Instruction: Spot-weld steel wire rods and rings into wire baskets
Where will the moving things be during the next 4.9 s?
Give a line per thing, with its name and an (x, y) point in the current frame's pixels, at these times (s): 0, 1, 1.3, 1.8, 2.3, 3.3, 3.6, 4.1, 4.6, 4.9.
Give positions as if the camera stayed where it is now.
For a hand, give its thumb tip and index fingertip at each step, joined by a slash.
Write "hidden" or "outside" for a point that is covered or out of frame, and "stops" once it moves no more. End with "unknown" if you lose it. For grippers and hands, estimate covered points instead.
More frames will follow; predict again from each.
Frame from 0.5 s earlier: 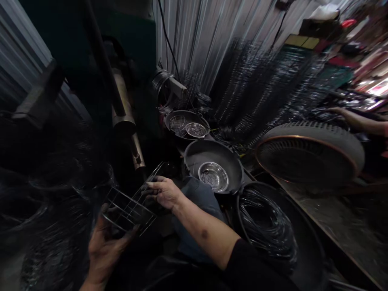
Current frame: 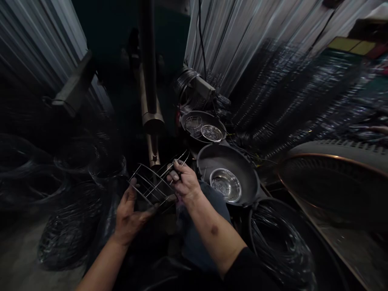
steel wire basket: (155, 184) (150, 167) (150, 166) (152, 168) (151, 168) (148, 162) (149, 163) (148, 193) (167, 228) (160, 238)
right hand: (173, 161)/(176, 164) (166, 144)/(169, 147) (166, 142)/(170, 146) (170, 144)/(171, 150) (164, 147)/(169, 148) (161, 141)/(166, 143) (161, 141)/(165, 143) (142, 203)/(143, 199) (151, 241)/(145, 233) (175, 194)/(168, 190)

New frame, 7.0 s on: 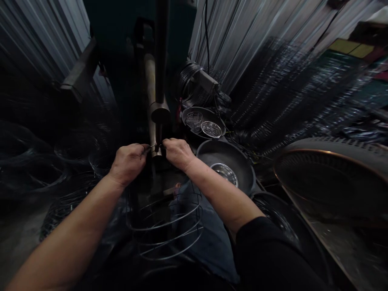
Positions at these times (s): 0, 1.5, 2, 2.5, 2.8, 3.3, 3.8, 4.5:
steel wire basket: (166, 212) (157, 235) (138, 260) (149, 270) (163, 247) (164, 233) (164, 225) (166, 211)
left hand: (149, 150)/(151, 148) (150, 211)/(155, 196) (140, 227)/(151, 204) (139, 225)/(144, 208) (140, 208)/(148, 198) (148, 170)/(149, 170) (148, 158)/(148, 157) (148, 149)/(150, 148)

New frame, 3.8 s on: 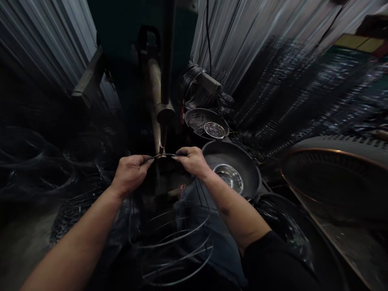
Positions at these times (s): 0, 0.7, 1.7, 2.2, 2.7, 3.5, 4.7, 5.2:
steel wire basket: (171, 226) (173, 213) (170, 209) (167, 208) (167, 207) (162, 206) (158, 218) (161, 211)
left hand: (153, 160)/(154, 159) (154, 151)/(155, 150) (147, 157)/(146, 154) (145, 160)/(143, 155) (147, 159)/(145, 154) (141, 161)/(138, 157) (128, 222)/(134, 217) (139, 213)/(138, 224)
right hand: (173, 157)/(172, 157) (173, 149)/(172, 149) (176, 149)/(181, 148) (178, 151)/(184, 150) (180, 151)/(185, 151) (178, 153)/(179, 153) (196, 175)/(192, 171) (221, 180)/(222, 180)

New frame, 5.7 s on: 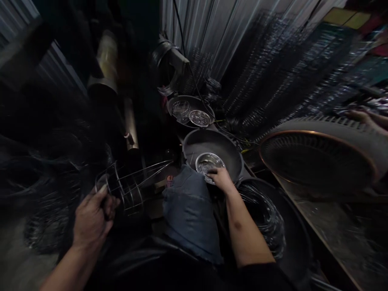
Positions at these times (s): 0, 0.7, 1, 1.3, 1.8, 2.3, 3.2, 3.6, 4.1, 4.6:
steel wire basket: (120, 201) (104, 192) (101, 185) (101, 178) (99, 162) (97, 163) (98, 164) (94, 160) (95, 163) (97, 167)
short steel wire rod: hidden (134, 176) (128, 170) (127, 164) (123, 145) (124, 143) (119, 145) (119, 139) (119, 142) (119, 144)
right hand: (208, 175)/(207, 173) (130, 178)/(136, 178) (127, 172)/(135, 175) (124, 165)/(132, 168) (122, 147)/(130, 149) (122, 143)/(130, 147) (108, 149)/(115, 154) (102, 142)/(111, 148) (104, 147)/(112, 153) (103, 168)/(106, 168)

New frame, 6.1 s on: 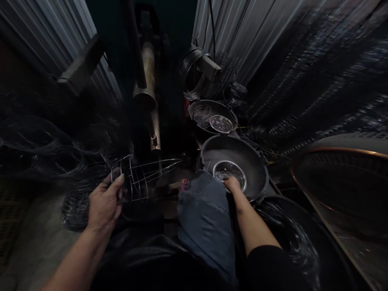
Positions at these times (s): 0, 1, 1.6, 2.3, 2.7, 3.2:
steel wire basket: (136, 178) (135, 203) (143, 200) (144, 178) (139, 166) (132, 154)
short steel wire rod: hidden (149, 193) (168, 194) (158, 170) (152, 160) (151, 145)
left hand: (125, 175)/(121, 170) (121, 206)/(123, 199) (145, 200)/(144, 187) (148, 177)/(148, 165) (145, 167)/(147, 156) (144, 151)/(145, 147)
right hand: (224, 176)/(225, 177) (148, 195)/(156, 190) (174, 199)/(174, 196) (157, 174)/(160, 175) (151, 163)/(156, 165) (149, 148)/(154, 149)

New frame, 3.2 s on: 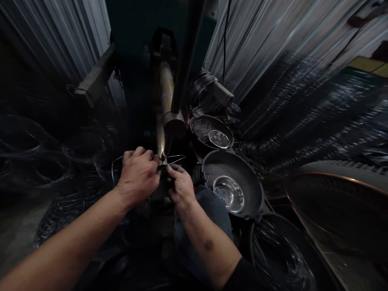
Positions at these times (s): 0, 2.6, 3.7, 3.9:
steel wire basket frame: hidden hidden (70, 202) (52, 200)
right hand: (165, 166)/(169, 167) (166, 235)/(164, 235) (164, 238)/(160, 240) (162, 239)/(158, 241)

